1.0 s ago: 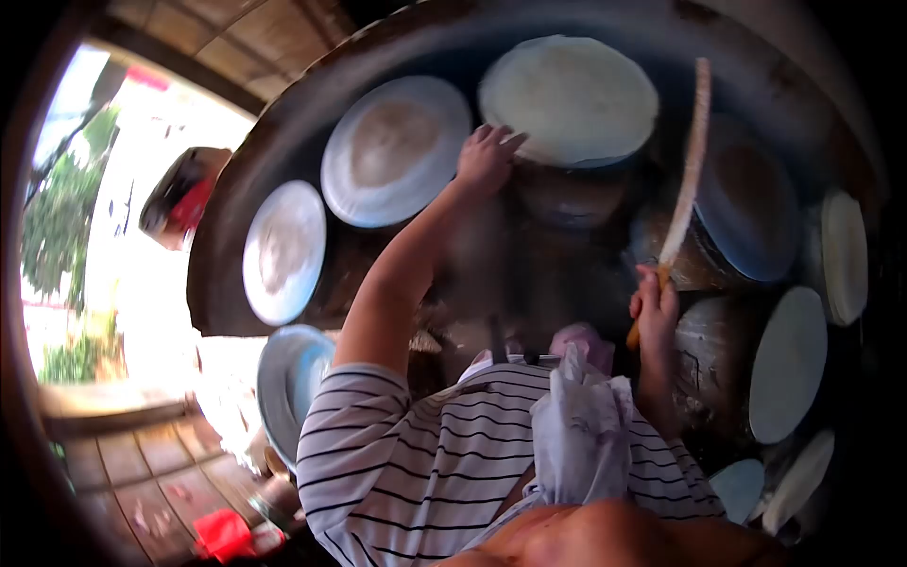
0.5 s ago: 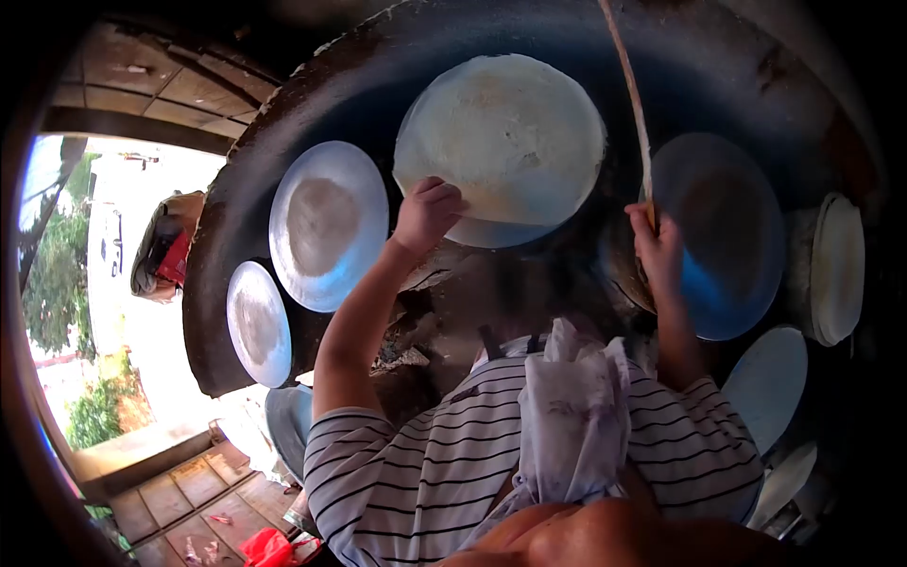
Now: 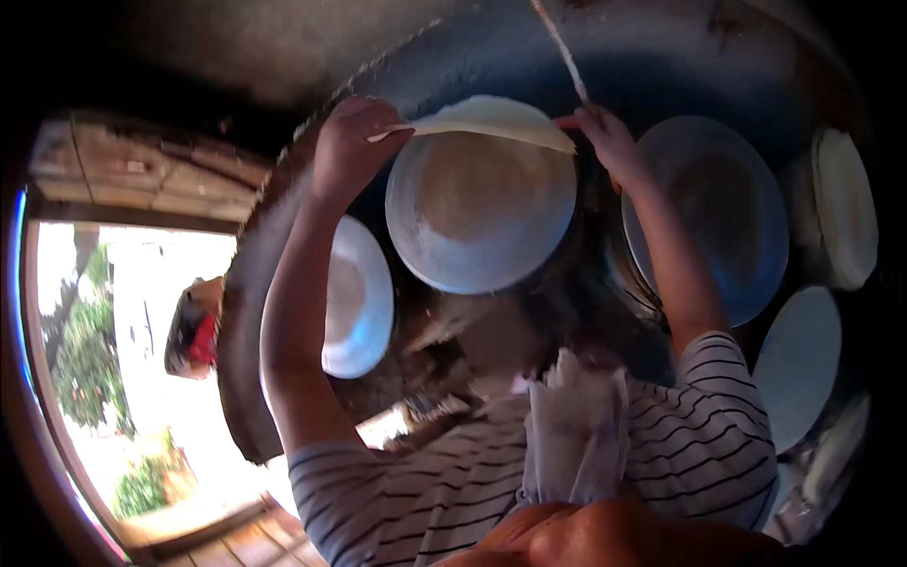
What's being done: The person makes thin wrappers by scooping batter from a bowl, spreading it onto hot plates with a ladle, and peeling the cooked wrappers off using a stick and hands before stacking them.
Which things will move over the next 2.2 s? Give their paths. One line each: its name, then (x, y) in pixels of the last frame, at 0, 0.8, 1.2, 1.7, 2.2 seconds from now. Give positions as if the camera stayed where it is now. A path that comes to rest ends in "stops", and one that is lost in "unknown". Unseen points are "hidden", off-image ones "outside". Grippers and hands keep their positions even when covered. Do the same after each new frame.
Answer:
long flat wooden stick: (577, 81) hidden hidden (671, 238) hidden
thin round cooked wrapper: (482, 123) hidden (881, 238) (868, 286) hidden
metal batter ladle: hidden hidden hidden (396, 518) (361, 504)

